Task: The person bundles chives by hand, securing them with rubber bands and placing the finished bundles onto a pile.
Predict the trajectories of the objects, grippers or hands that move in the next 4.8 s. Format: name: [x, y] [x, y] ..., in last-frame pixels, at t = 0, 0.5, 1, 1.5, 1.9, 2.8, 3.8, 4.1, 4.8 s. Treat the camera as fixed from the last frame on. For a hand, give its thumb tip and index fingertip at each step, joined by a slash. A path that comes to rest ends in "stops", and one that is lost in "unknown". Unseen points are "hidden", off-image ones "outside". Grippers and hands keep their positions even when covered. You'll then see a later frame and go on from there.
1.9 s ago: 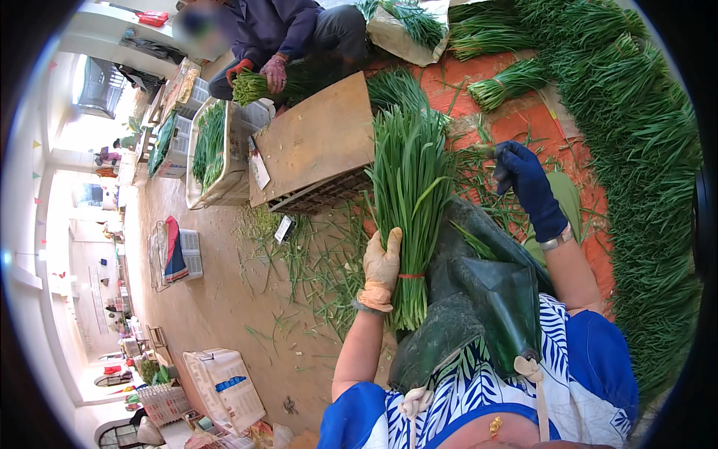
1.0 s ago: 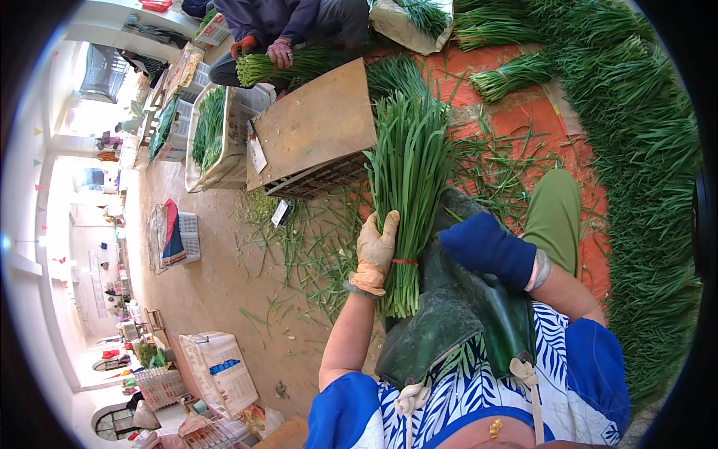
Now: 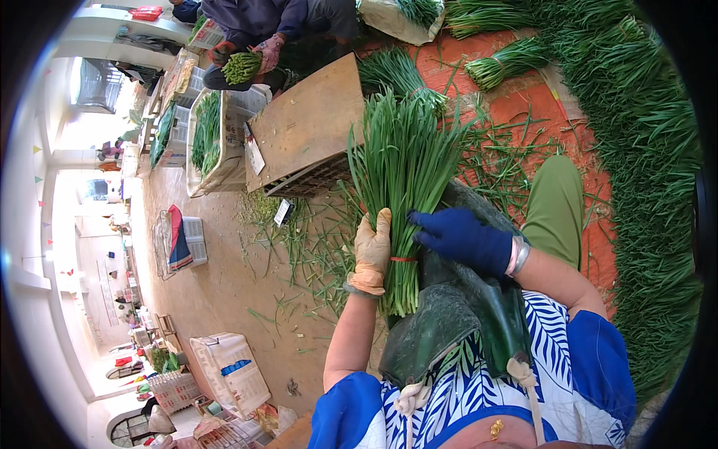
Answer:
left hand: [385, 209]/[383, 208] [379, 210]/[382, 209] [397, 216]/[389, 203] [399, 215]/[384, 205] [408, 217]/[389, 204] [404, 221]/[376, 206] [405, 241]/[372, 194] [396, 228]/[370, 196] [403, 225]/[373, 189]
right hand: [420, 234]/[413, 217] [428, 306]/[429, 302] [435, 233]/[421, 225] [424, 203]/[424, 192] [414, 208]/[424, 200] [436, 204]/[430, 183] [453, 302]/[429, 301] [466, 328]/[448, 327] [431, 196]/[432, 199]

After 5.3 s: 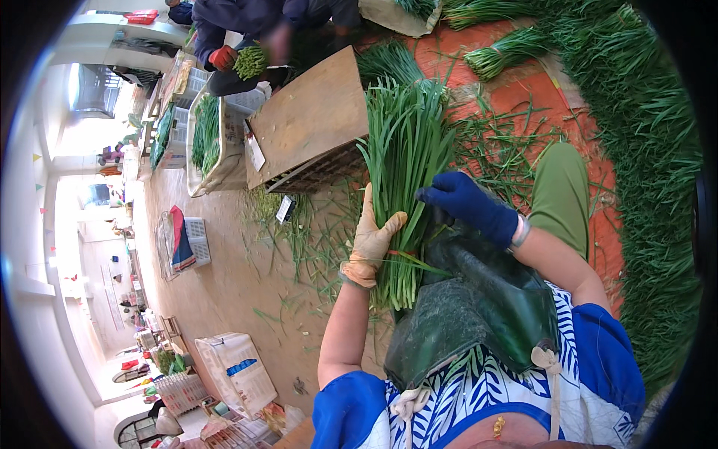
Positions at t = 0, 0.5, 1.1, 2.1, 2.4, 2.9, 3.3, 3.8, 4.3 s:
chive bundle with red rubber band: [403, 193] [402, 191] [416, 192] [413, 195] [414, 192] [411, 201] [415, 205] [418, 201] [427, 202]
left hand: [404, 215]/[376, 180] [390, 208]/[379, 182] [426, 230]/[386, 181] [415, 187]/[412, 172] [394, 190]/[396, 180] [377, 195]/[378, 186] [393, 203]/[392, 189] [396, 197]/[397, 185] [416, 201]/[412, 191]
right hand: [421, 198]/[428, 206] [492, 183]/[478, 174] [408, 202]/[415, 204] [431, 238]/[421, 221] [428, 220]/[408, 177] [456, 230]/[441, 207] [412, 191]/[403, 154] [433, 188]/[431, 164] [413, 169]/[411, 151]

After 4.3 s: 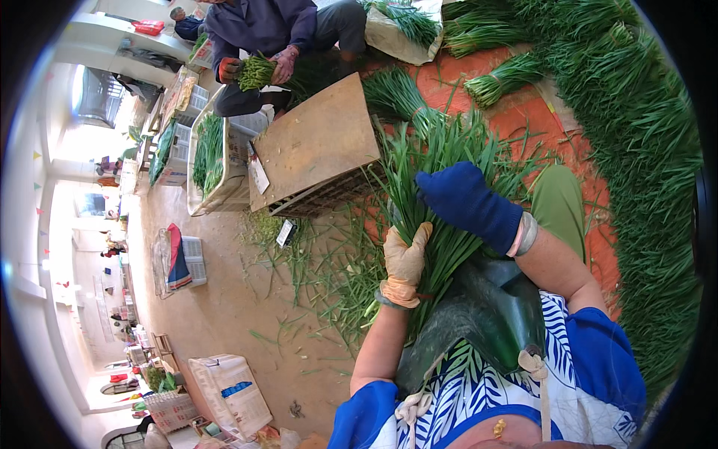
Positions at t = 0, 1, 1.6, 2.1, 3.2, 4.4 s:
chive bundle with red rubber band: [435, 227] [394, 208] [405, 225] [408, 207] [404, 211] [426, 217]
left hand: [424, 226]/[421, 217] [401, 249]/[360, 209] [372, 230]/[362, 195] [397, 199]/[393, 187] [378, 202]/[381, 192] [424, 210]/[413, 201]
right hand: [423, 196]/[421, 179] [546, 175]/[545, 154] [535, 193]/[529, 179] [513, 211]/[509, 198] [440, 247]/[426, 225] [420, 194]/[431, 172]

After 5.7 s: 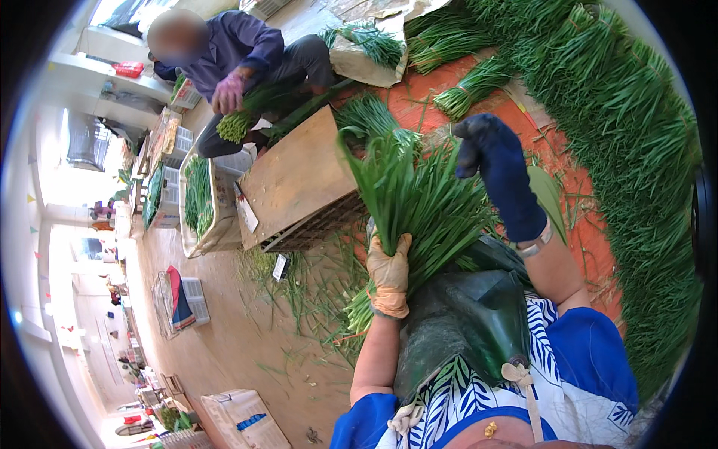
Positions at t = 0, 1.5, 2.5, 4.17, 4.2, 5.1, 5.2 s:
chive bundle with red rubber band: [412, 230] [360, 192] [354, 193] [356, 245] [359, 245] [339, 278] [336, 276]
left hand: [407, 234]/[392, 224] [342, 221]/[371, 184] [381, 204]/[361, 188] [351, 241]/[348, 215] [352, 241]/[349, 215] [330, 262]/[325, 241] [333, 265]/[330, 238]
right hand: [473, 137]/[460, 141] [465, 241]/[451, 201] [464, 256]/[460, 253] [449, 291]/[440, 268] [448, 291]/[439, 270] [503, 215]/[488, 226] [492, 227]/[478, 231]

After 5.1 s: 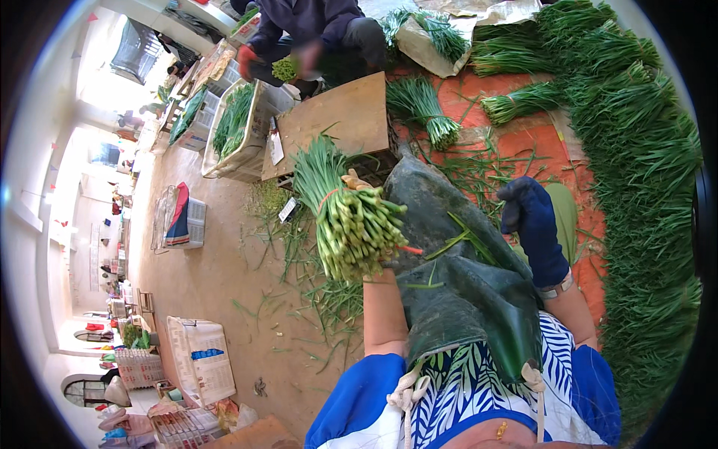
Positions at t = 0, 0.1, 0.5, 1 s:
chive bundle with red rubber band: [344, 211] [343, 205] [342, 185] [422, 132]
left hand: [341, 194]/[344, 171] [344, 194]/[351, 167] [347, 191]/[375, 150] [430, 164]/[425, 135]
right hand: [516, 192]/[500, 199] [503, 199]/[489, 200] [462, 235]/[456, 207] [457, 214]/[457, 163]

